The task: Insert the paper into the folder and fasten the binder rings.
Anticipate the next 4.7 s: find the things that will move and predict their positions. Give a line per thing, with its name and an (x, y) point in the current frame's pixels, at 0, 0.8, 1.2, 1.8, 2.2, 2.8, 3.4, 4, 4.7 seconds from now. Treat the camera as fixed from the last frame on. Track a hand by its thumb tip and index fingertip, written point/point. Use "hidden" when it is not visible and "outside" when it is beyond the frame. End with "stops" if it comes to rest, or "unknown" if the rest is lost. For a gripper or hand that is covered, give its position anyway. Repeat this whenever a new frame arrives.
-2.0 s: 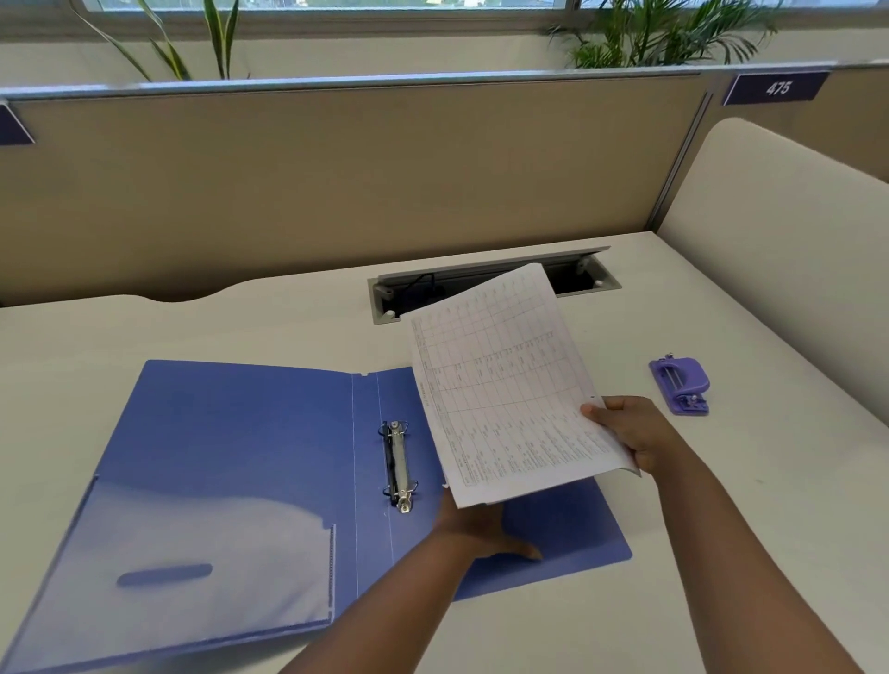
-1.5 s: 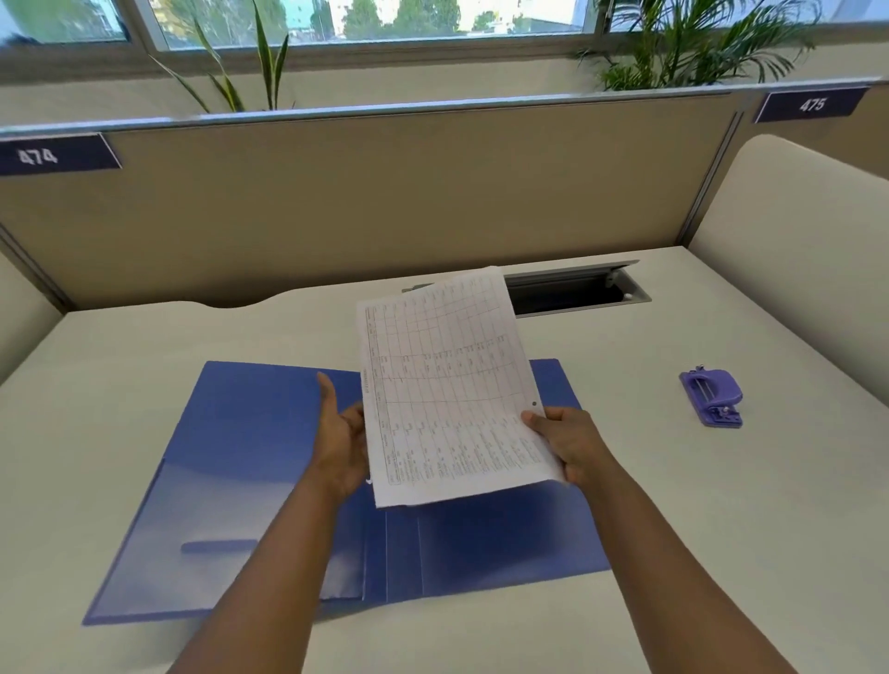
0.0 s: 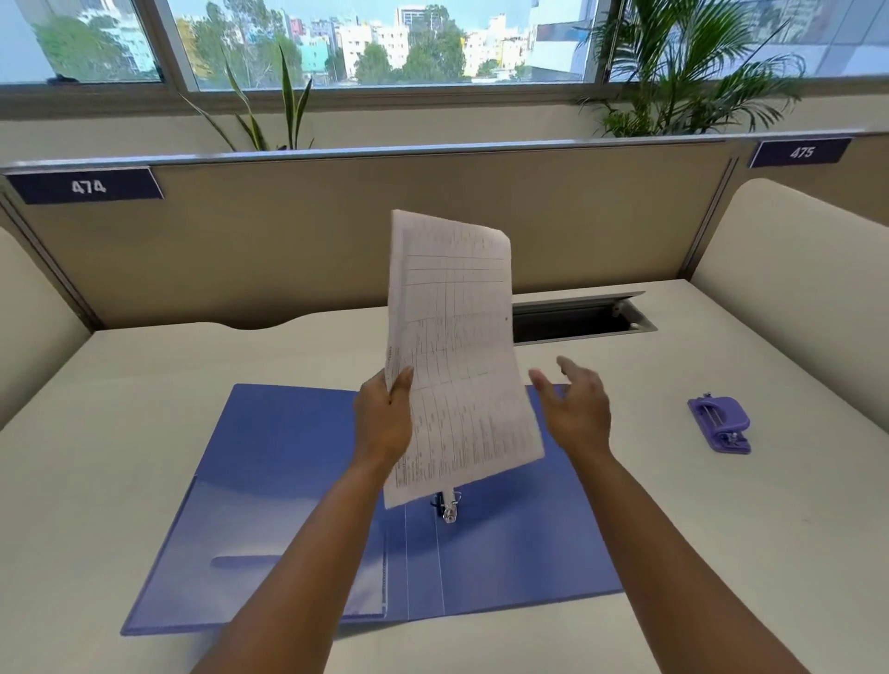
stack of punched printed papers: (454, 354) (538, 384) (534, 444) (548, 468) (537, 443) (532, 470) (543, 479) (537, 475) (534, 472)
left hand: (407, 363)/(424, 369) (422, 361)/(396, 358) (430, 389)/(440, 402) (418, 417)/(424, 423) (415, 425)/(427, 425) (438, 435)/(426, 449) (451, 436)/(434, 450) (428, 464)/(430, 487) (456, 492)/(444, 508)
right hand: (535, 369)/(554, 360) (543, 320)/(541, 302) (577, 393)/(551, 380) (559, 399)/(565, 400) (548, 385)/(547, 388) (539, 404)/(543, 407) (552, 405)/(556, 407) (551, 407)/(556, 407) (553, 414)/(562, 413)

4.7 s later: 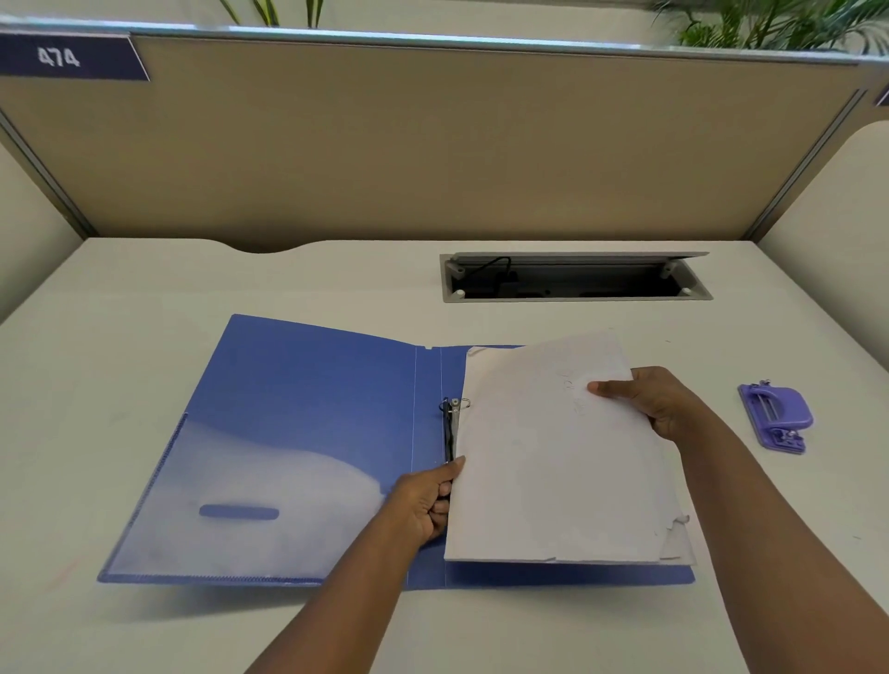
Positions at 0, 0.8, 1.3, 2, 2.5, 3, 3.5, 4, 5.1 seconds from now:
left hand: (467, 462)/(453, 480) (478, 462)/(467, 467) (472, 462)/(469, 471) (476, 458)/(473, 468) (475, 466)/(479, 471) (470, 461)/(468, 468) (469, 473)/(460, 476) (461, 473)/(447, 468) (430, 466)/(435, 448)
right hand: (589, 390)/(600, 390) (594, 398)/(605, 390) (594, 404)/(606, 397) (598, 402)/(609, 394) (599, 398)/(610, 389) (596, 414)/(609, 404) (595, 438)/(621, 423) (605, 443)/(623, 425) (536, 419)/(531, 410)

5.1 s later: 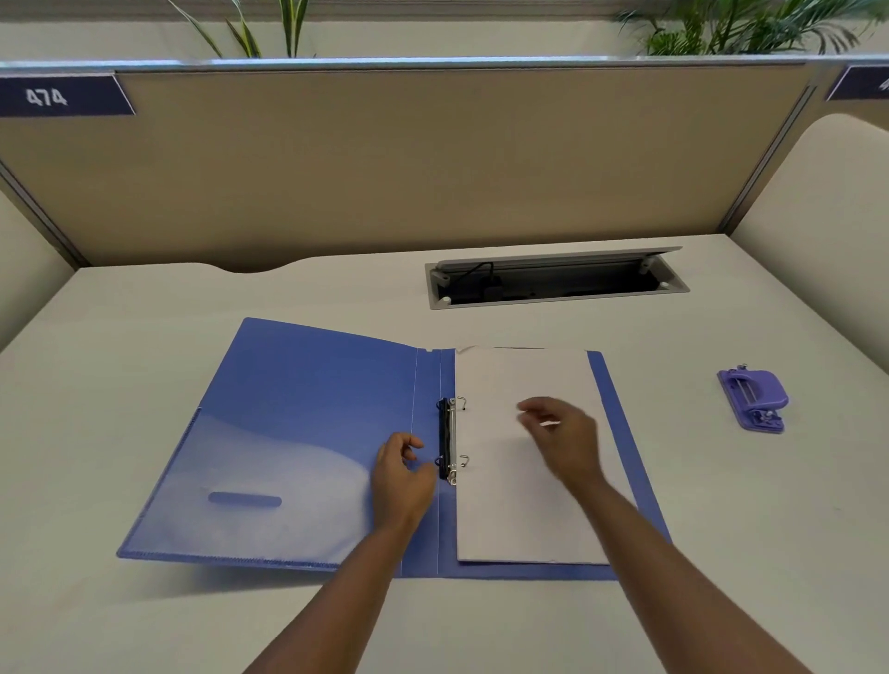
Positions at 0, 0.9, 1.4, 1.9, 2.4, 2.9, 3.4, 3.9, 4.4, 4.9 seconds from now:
left hand: (424, 467)/(427, 448) (436, 470)/(437, 456) (432, 475)/(442, 454) (439, 469)/(434, 433) (451, 484)/(435, 462) (445, 472)/(436, 453) (449, 461)/(447, 449) (463, 466)/(447, 427) (476, 484)/(458, 418) (481, 512)/(455, 422)
right hand: (523, 415)/(518, 406) (469, 462)/(466, 460) (464, 460)/(462, 458) (476, 413)/(473, 405) (449, 414)/(450, 398) (451, 401)/(443, 388) (444, 393)/(450, 394) (467, 399)/(461, 396) (491, 417)/(464, 406) (461, 509)/(462, 410)

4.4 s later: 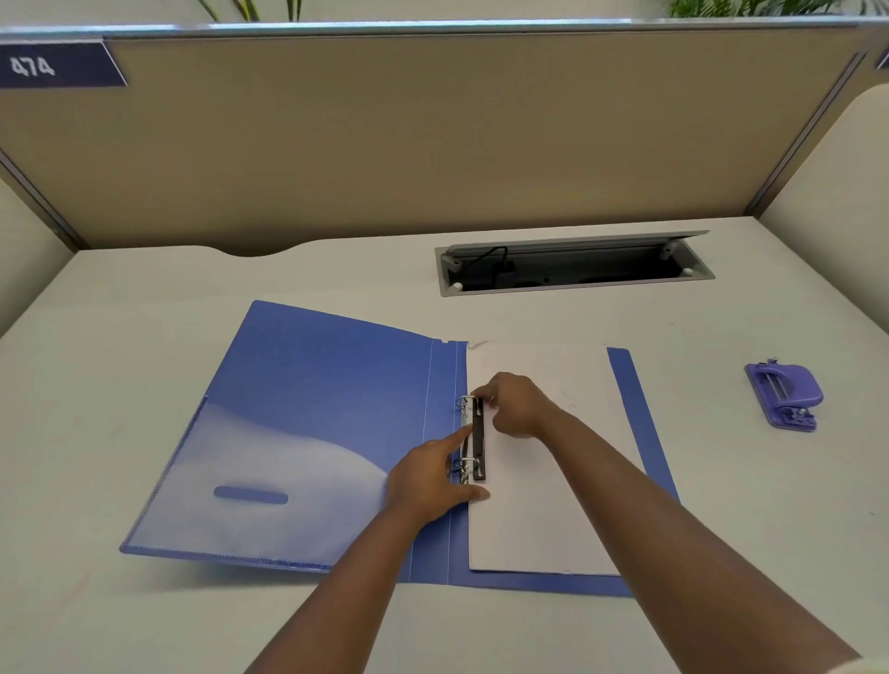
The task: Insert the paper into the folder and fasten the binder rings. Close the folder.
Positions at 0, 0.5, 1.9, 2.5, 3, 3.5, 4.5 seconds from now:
blue ring binder: (426, 450) (426, 450) (426, 450) (426, 450) (441, 452) (441, 450) (449, 461)
stack of punched printed papers: (556, 452) (556, 452) (556, 452) (556, 452) (573, 439) (574, 444) (523, 443)
left hand: (490, 483)/(471, 413) (496, 512)/(468, 416) (467, 472)/(465, 434) (470, 462)/(468, 432) (496, 446)/(484, 425) (500, 449)/(481, 424) (418, 426)/(412, 436)
right hand: (506, 412)/(477, 400) (474, 508)/(475, 403) (521, 439)/(487, 402) (545, 431)/(529, 388) (574, 465)/(644, 449) (581, 484)/(662, 459) (434, 542)/(434, 470)

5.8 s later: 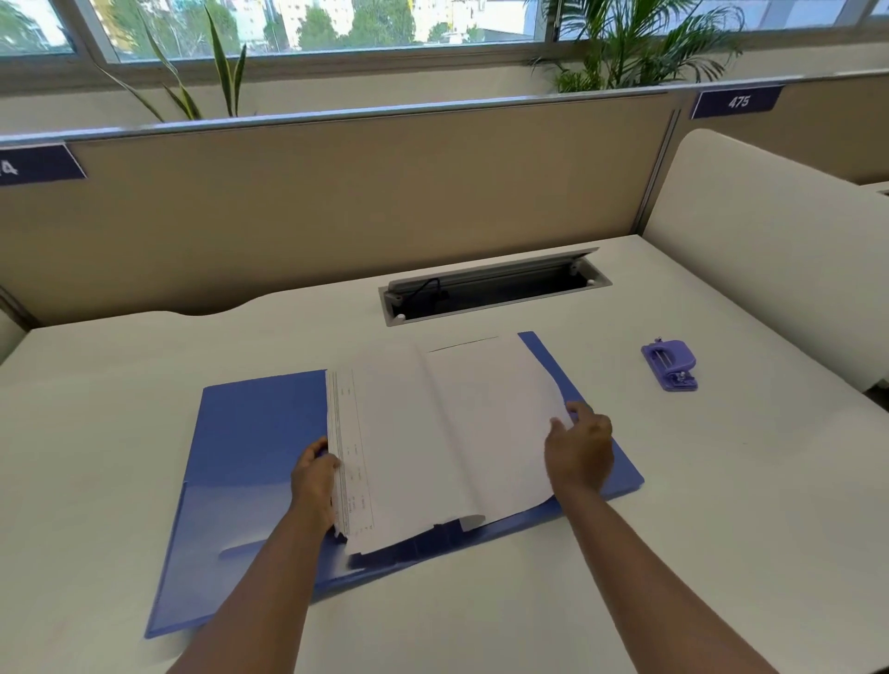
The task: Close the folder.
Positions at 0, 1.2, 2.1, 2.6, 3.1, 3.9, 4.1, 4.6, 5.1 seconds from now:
stack of punched printed papers: (444, 438) (416, 432) (407, 428) (405, 430) (446, 438) (447, 442) (443, 442) (404, 437) (385, 443)
left hand: (334, 465)/(333, 440) (355, 449)/(367, 437) (380, 424)/(380, 430) (370, 430)/(371, 434) (327, 448)/(326, 456) (320, 458)/(319, 466) (324, 457)/(320, 466) (324, 458)/(323, 468) (324, 423)/(339, 451)
right hand: (558, 420)/(579, 404) (437, 447)/(460, 434) (414, 457)/(426, 454) (426, 448)/(421, 449) (565, 410)/(567, 411) (592, 438)/(598, 452) (583, 430)/(585, 438) (446, 411)/(439, 409) (352, 475)/(346, 481)

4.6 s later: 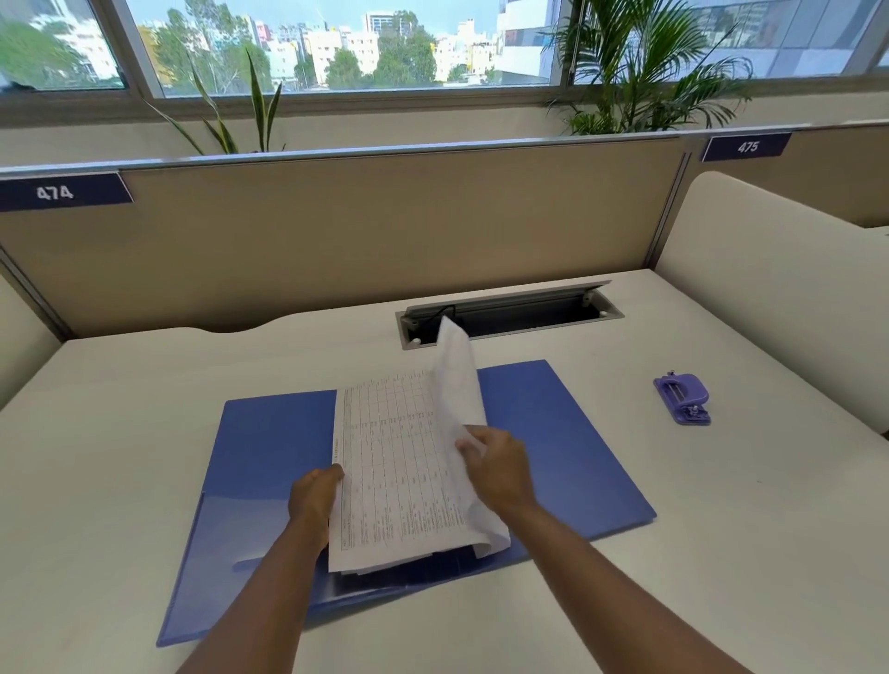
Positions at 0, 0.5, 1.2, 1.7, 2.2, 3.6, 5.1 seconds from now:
blue ring binder: (415, 477) (415, 477) (415, 477) (415, 477) (412, 470) (497, 436) (486, 445)
stack of punched printed papers: (420, 459) (401, 464) (396, 471) (416, 461) (417, 462) (557, 470) hidden
left hand: (339, 476)/(338, 486) (341, 441)/(353, 470) (345, 482)/(345, 492) (266, 461)/(260, 448) (216, 452)/(210, 471) (467, 387)/(452, 339) (450, 469)/(427, 425)
right hand: (461, 434)/(454, 432) (368, 494)/(361, 500) (413, 525)/(439, 451) (442, 459)/(469, 429) (444, 532)/(457, 445) (477, 352)/(481, 327) (532, 452)/(560, 434)

